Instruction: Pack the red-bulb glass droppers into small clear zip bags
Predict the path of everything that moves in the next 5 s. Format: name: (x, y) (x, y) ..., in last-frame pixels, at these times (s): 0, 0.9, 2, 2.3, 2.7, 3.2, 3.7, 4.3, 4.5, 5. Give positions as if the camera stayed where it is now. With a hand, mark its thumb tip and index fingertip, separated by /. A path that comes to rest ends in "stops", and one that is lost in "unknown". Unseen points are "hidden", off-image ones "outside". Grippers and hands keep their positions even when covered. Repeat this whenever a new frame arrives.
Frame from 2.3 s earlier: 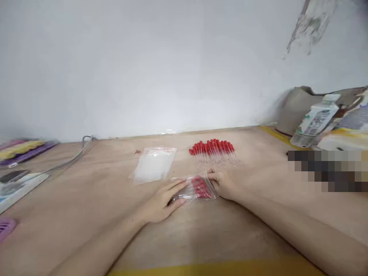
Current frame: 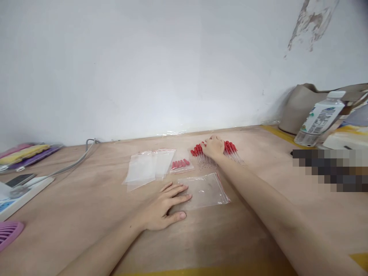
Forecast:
red-bulb glass dropper: (206, 148) (231, 170) (208, 194) (206, 196) stops
red-bulb glass dropper: hidden hidden hidden hidden hidden (208, 150) (238, 165) (226, 176) (218, 184) (209, 191)
left hand: (184, 216)/(192, 196) (186, 214)/(197, 198) (189, 204)/(197, 188) (189, 203)/(192, 199) (189, 202)/(189, 204) (189, 204)/(198, 197) (189, 203)/(199, 197) (190, 204)/(198, 191) stops
right hand: (203, 142)/(205, 144) (239, 157)/(241, 158) (218, 190)/(212, 192) (220, 177)/(219, 178) (209, 154)/(211, 154) (207, 150)/(209, 152) (233, 165)/(246, 150) (228, 170)/(231, 164) (227, 180)/(228, 177) (219, 188)/(217, 185)

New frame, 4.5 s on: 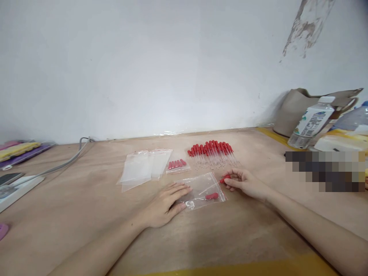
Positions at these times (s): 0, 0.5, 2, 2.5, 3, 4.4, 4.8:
red-bulb glass dropper: (214, 185) (205, 191) (201, 199) stops
red-bulb glass dropper: hidden hidden (214, 146) (234, 167) (226, 177) (201, 194) (201, 194)
right hand: (223, 180)/(224, 178) (215, 188)/(213, 186) (213, 144)/(214, 149) (226, 169)/(241, 154) (224, 173)/(229, 164) (220, 173)/(220, 175) (214, 151)/(216, 153)

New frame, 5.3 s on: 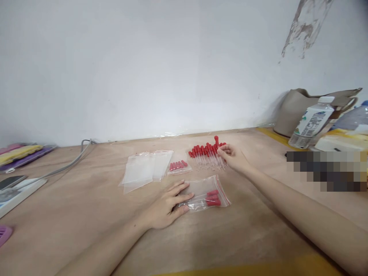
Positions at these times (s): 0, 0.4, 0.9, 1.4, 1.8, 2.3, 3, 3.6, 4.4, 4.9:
red-bulb glass dropper: (219, 149) (230, 171) (215, 184) (205, 188) (199, 191) stops
red-bulb glass dropper: hidden hidden hidden hidden hidden (212, 151) (219, 147) (222, 172) (213, 185) (208, 183)
left hand: (188, 209)/(194, 195) (188, 208)/(194, 191) (188, 208)/(193, 187) (189, 208)/(194, 188) (189, 208)/(194, 189) (189, 208)/(195, 190) (189, 208)/(195, 191) (189, 208)/(195, 190) (189, 208)/(194, 188) unknown
right hand: (218, 150)/(220, 150) (226, 169)/(235, 159) (224, 184)/(224, 181) (218, 185)/(215, 187) (217, 185)/(213, 188) (211, 152)/(212, 153) (217, 146)/(218, 146) (222, 169)/(226, 160) (220, 186)/(218, 182) (216, 179)/(212, 177)

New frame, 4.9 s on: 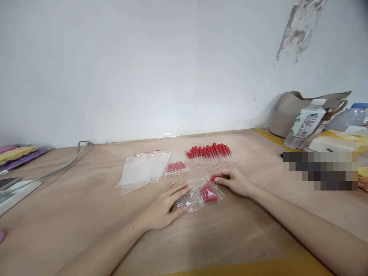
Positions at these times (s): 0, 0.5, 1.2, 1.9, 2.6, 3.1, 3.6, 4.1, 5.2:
small clear zip bag: (199, 194) (198, 194) (199, 194) (200, 155) (178, 161) stops
small clear zip bag: hidden hidden hidden (136, 171) (126, 176) (125, 173) (194, 194) (195, 191) (196, 189)
red-bulb glass dropper: (206, 183) (202, 185) (195, 188) hidden hidden hidden hidden hidden hidden
red-bulb glass dropper: hidden hidden hidden hidden hidden hidden hidden (211, 150) (215, 177)
right hand: (214, 180)/(210, 178) (210, 181)/(208, 180) (212, 178)/(212, 177) (211, 149)/(212, 149) (184, 177)/(189, 180) (208, 168)/(208, 171) (211, 157)/(213, 158) (210, 151)/(213, 157) (221, 170)/(225, 168)

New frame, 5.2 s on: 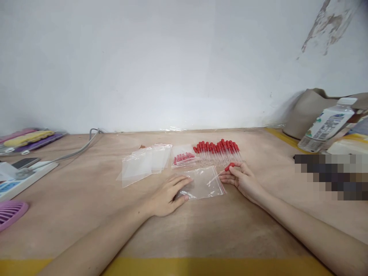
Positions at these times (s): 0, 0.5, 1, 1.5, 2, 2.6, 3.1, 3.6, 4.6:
red-bulb glass dropper: (222, 172) (212, 181) (208, 185) (202, 187) (201, 192) stops
red-bulb glass dropper: hidden hidden hidden hidden hidden hidden hidden (232, 160) (213, 183)
left hand: (188, 196)/(194, 180) (188, 196)/(195, 181) (189, 197)/(195, 180) (189, 196)/(195, 184) (188, 196)/(196, 183) (188, 196)/(196, 186) (187, 193)/(195, 188) (187, 193)/(195, 187) (187, 193)/(195, 182)
right hand: (228, 166)/(232, 165) (223, 186)/(226, 179) (220, 188)/(221, 185) (219, 183)/(218, 189) (217, 179)/(222, 183) (215, 158)/(216, 160) (208, 151)/(210, 143) (229, 162)/(239, 146) (226, 183)/(225, 182)

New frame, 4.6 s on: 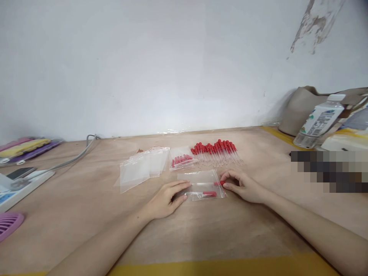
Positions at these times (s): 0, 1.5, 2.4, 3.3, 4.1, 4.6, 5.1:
red-bulb glass dropper: (211, 184) (200, 190) stops
red-bulb glass dropper: hidden hidden (229, 160) (204, 185) (199, 186) stops
red-bulb glass dropper: hidden hidden hidden hidden (221, 146) (231, 153) (213, 175)
right hand: (225, 184)/(223, 183) (209, 149)/(211, 144) (228, 157)/(231, 147) (216, 182)/(218, 185) (219, 140)/(221, 140) (234, 140)/(238, 139) (222, 170)/(224, 169)

